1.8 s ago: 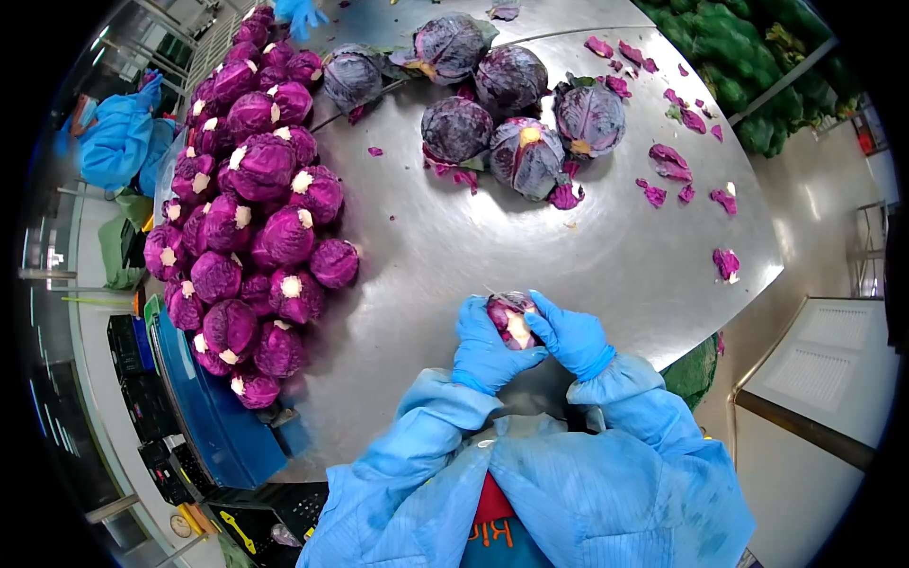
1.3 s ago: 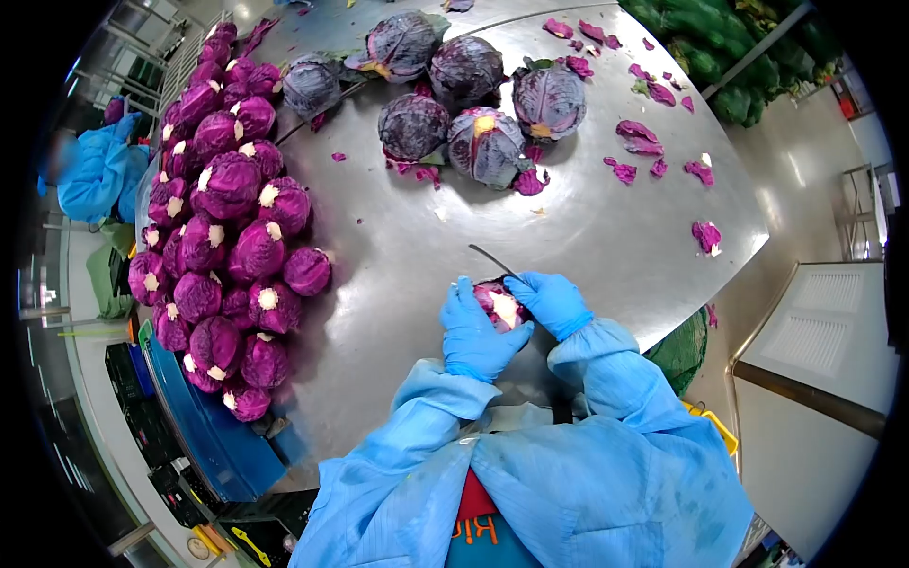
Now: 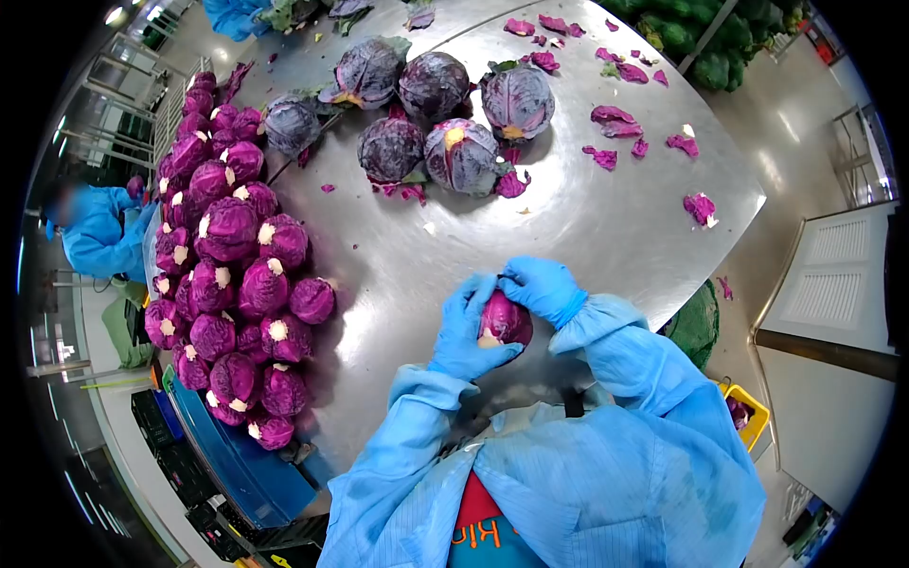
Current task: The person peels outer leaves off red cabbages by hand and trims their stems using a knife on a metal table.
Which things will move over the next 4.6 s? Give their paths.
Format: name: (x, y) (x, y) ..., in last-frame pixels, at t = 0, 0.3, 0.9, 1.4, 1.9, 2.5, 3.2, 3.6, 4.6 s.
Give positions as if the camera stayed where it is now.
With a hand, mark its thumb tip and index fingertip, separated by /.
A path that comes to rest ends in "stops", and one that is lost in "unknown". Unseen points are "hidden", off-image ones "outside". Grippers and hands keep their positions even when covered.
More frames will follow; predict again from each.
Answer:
red cabbage: (501, 322) (478, 333) (473, 332) (456, 331) (462, 310) (466, 294) (467, 287) (475, 303) (426, 328)
curved knife: hidden (606, 256) hidden hidden (480, 304) (472, 281) (478, 262) hidden hidden
small purple cabbage leaf: hidden (613, 283) (630, 247) stops
large purple cabbage leaf: hidden hidden hidden (611, 312) (637, 321) stops
left hand: (515, 347)/(489, 279) (482, 370)/(464, 306) (486, 358)/(448, 285) (416, 317)/(443, 323) (479, 344)/(432, 282) (492, 320)/(430, 271) (498, 297)/(428, 265) (505, 322)/(444, 278) (442, 350)/(403, 302)
right hand: (502, 285)/(505, 277) (613, 274)/(615, 273) (464, 296)/(470, 293) (631, 275)/(637, 262) (489, 318)/(496, 287) (482, 295)/(484, 260) (480, 265)/(481, 251) (513, 248)/(519, 232) (600, 256)/(620, 233)

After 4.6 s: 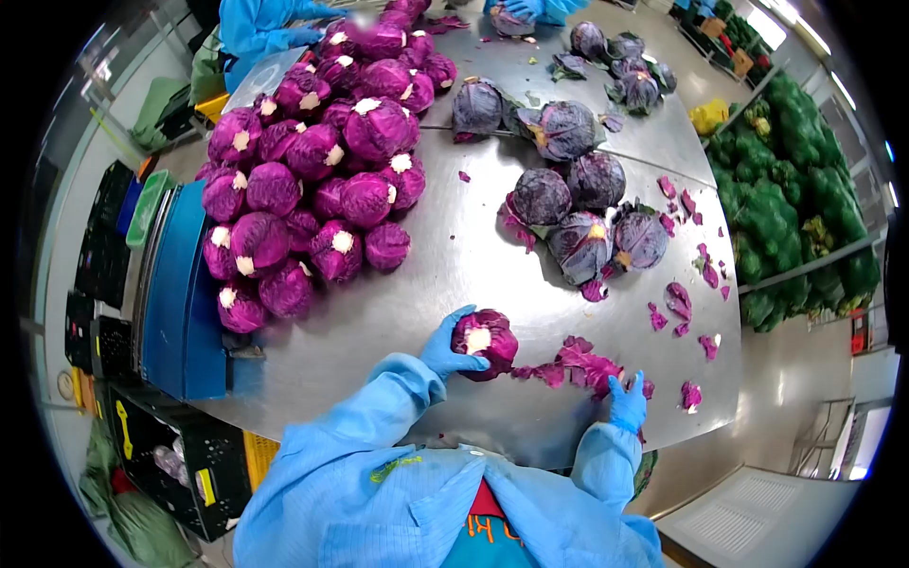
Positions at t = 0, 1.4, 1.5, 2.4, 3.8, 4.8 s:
red cabbage: (483, 344) (502, 359) (499, 361) (496, 331) (472, 338) (504, 349)
curved knife: hidden (541, 314) (554, 313) (522, 348) (552, 315) (529, 323)
torn purple cabbage leaves: (582, 365) (645, 401) stops
cupped magenta cabbage leaf: hidden hidden hidden hidden (535, 341) (666, 345)
left hand: (488, 368)/(475, 311) (511, 387)/(513, 330) (499, 390)/(511, 335) (510, 360)/(483, 306) (472, 364)/(467, 305) (522, 374)/(504, 329)
right hand: (617, 382)/(638, 376) (522, 337)/(527, 327) (536, 333)/(545, 326) (527, 361)/(524, 374) (537, 333)/(537, 321) (518, 347)/(525, 337)

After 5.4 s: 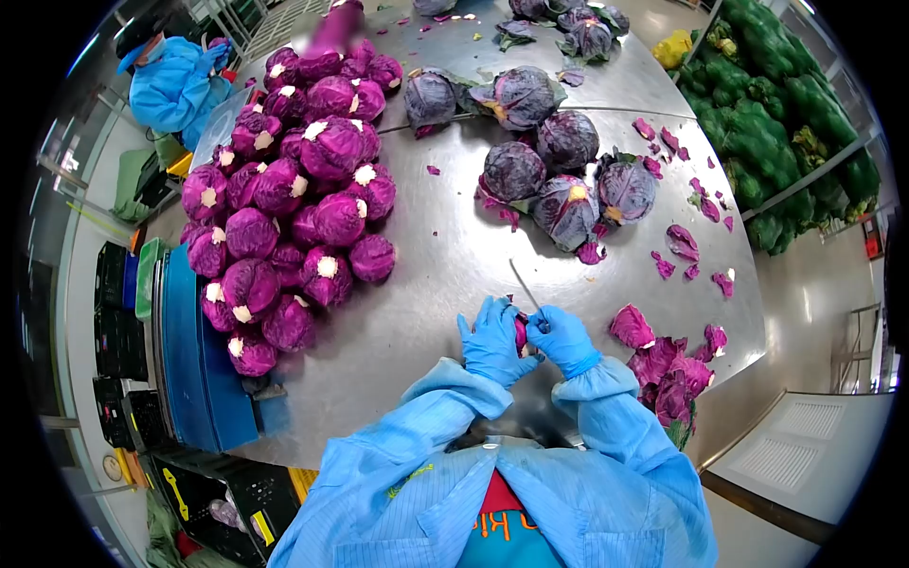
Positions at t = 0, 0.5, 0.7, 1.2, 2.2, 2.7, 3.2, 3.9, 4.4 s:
red cabbage: (513, 335) (503, 349) (512, 346) (508, 346) (508, 336) (497, 357) (491, 351) (509, 340) (524, 343)
curved knife: (533, 298) (614, 277) hidden hidden (517, 325) (546, 319) (496, 300) (517, 322) (532, 338)
left hand: (537, 359)/(509, 307) (512, 377)/(499, 326) (520, 375)/(514, 318) (518, 372)/(504, 316) (514, 367)/(503, 318) (496, 390)/(505, 328) (504, 379)/(495, 316) (508, 334)/(499, 303) (539, 371)/(503, 311)
right hand: (528, 327)/(534, 326) (600, 297)/(611, 294) (522, 336)/(536, 308) (568, 308)/(573, 310) (526, 351)/(528, 335) (527, 350)/(532, 337) (495, 325)/(504, 324) (575, 341)/(559, 365) (539, 352)/(541, 367)

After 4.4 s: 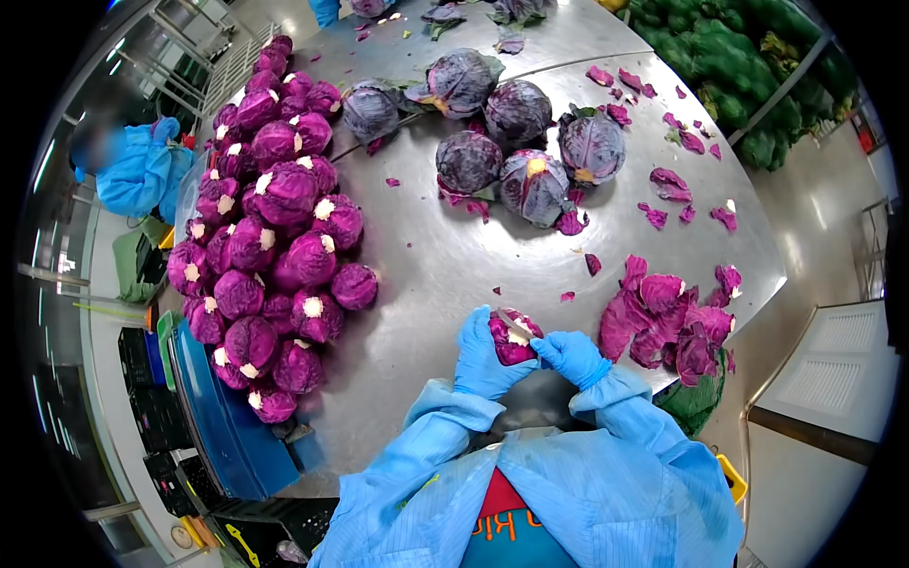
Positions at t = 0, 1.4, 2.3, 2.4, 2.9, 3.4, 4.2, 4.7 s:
red cabbage: (514, 338) (512, 334) (514, 328) (521, 329) (514, 350) (486, 360) (467, 364) (475, 373)
curved knife: (524, 329) (528, 327) (526, 307) (521, 295) (510, 315) hidden hidden (499, 338)
torn purple cabbage leaves: (655, 337) (655, 337) (655, 337) (655, 337) (655, 337) (682, 324) (647, 328) (647, 328)
left hand: (537, 363)/(486, 310) (533, 355)/(490, 309) (534, 351)/(489, 304) (540, 353)/(497, 309) (536, 352)/(513, 327) (503, 387)/(471, 331) (507, 453)/(501, 391) outside/(554, 536)
right hand: (532, 343)/(542, 356) (535, 334)/(546, 357) (527, 316)/(530, 299) (533, 319)/(530, 300) (518, 344)/(531, 332) (628, 297)/(637, 276) (495, 353)/(490, 339) (491, 351)/(490, 336)

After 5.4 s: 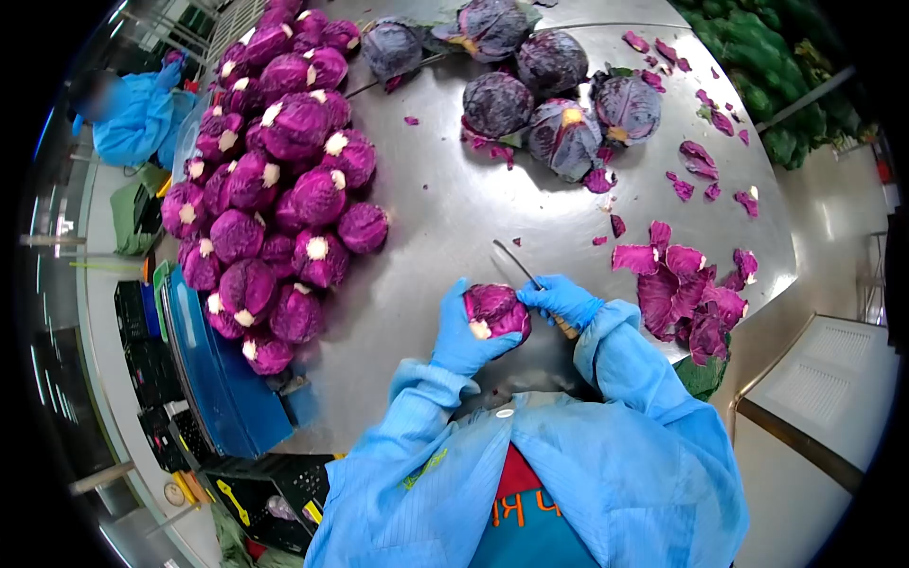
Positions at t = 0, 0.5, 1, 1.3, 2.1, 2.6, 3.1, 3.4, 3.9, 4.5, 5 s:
red cabbage: (496, 315) (484, 318) (471, 320) (469, 318) (482, 335) (485, 331) (472, 325) (482, 316) (482, 304) (494, 305) (487, 296)
curved knife: (533, 281) (511, 284) (487, 287) (490, 310) (508, 304) (572, 279) (495, 314) (508, 306) (511, 296) (515, 284) (529, 295)
ragged magenta cabbage leaf: hidden (507, 294) (595, 211) stops
rounded magenta cabbage leaf: hidden hidden hidden hidden hidden (549, 348) (564, 229) stops
left hand: (517, 338)/(468, 287) (500, 332)/(451, 285) (477, 334)/(472, 284) (472, 327)/(462, 278) (484, 368)/(479, 292) (495, 355)/(479, 286) (479, 323)/(467, 301) (485, 302)/(457, 283) (481, 276)/(450, 265) (497, 344)/(492, 267) (494, 338)/(472, 257)
right hand: (518, 294)/(522, 302) (527, 296)/(530, 293) (502, 321)/(487, 285) (509, 312)/(483, 283) (493, 317)/(492, 300) (558, 328)/(548, 318) (496, 351)/(492, 308) (502, 346)/(507, 303) (547, 343)/(557, 332) (518, 299)/(516, 279) (577, 258)/(581, 236)

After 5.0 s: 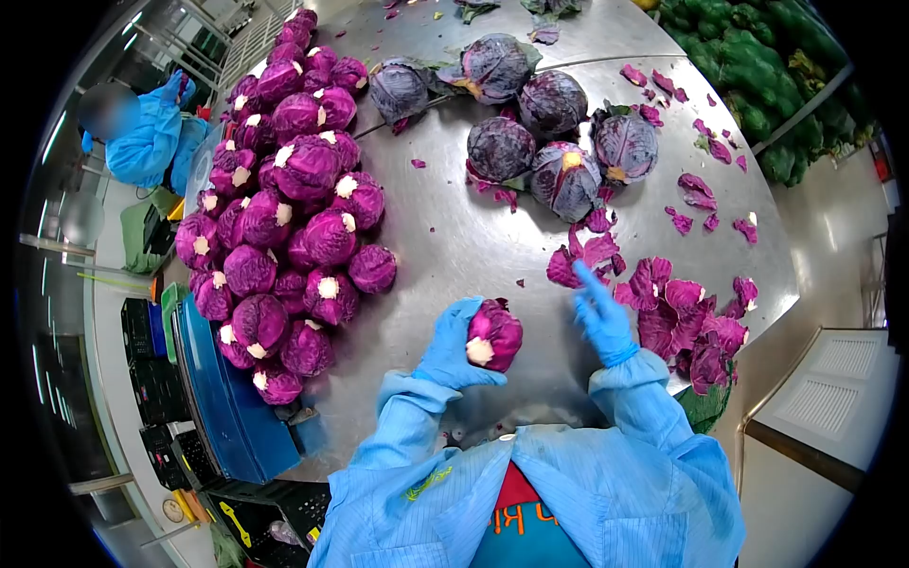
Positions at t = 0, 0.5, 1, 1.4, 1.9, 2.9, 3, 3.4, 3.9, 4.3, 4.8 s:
red cabbage: (491, 337) (527, 335) (528, 332) (528, 329) (524, 333) (499, 336) (500, 335) (497, 334) (485, 352) (476, 365) (463, 372)
curved knife: (531, 335) (543, 343) (542, 325) (542, 315) (586, 318) (512, 327) (510, 326) (505, 314) (542, 287) (503, 314) hidden
left hand: (498, 376)/(477, 300) (550, 365)/(496, 301) (552, 363)/(501, 301) (557, 356)/(498, 299) (546, 360)/(492, 304) (514, 356)/(467, 297) (519, 357)/(474, 297) (514, 358)/(478, 301) (498, 379)/(462, 319) (487, 373)/(449, 331) (467, 385)/(451, 339)
right hand: (577, 299)/(581, 277) (550, 362)/(556, 369) (554, 337)/(546, 354) (550, 331)/(559, 337) (570, 315)/(569, 318) (523, 339)/(532, 335) (521, 337)/(530, 334) (510, 311)/(528, 326) (519, 308)/(526, 306) (494, 348)/(497, 336) (546, 288)/(551, 280)

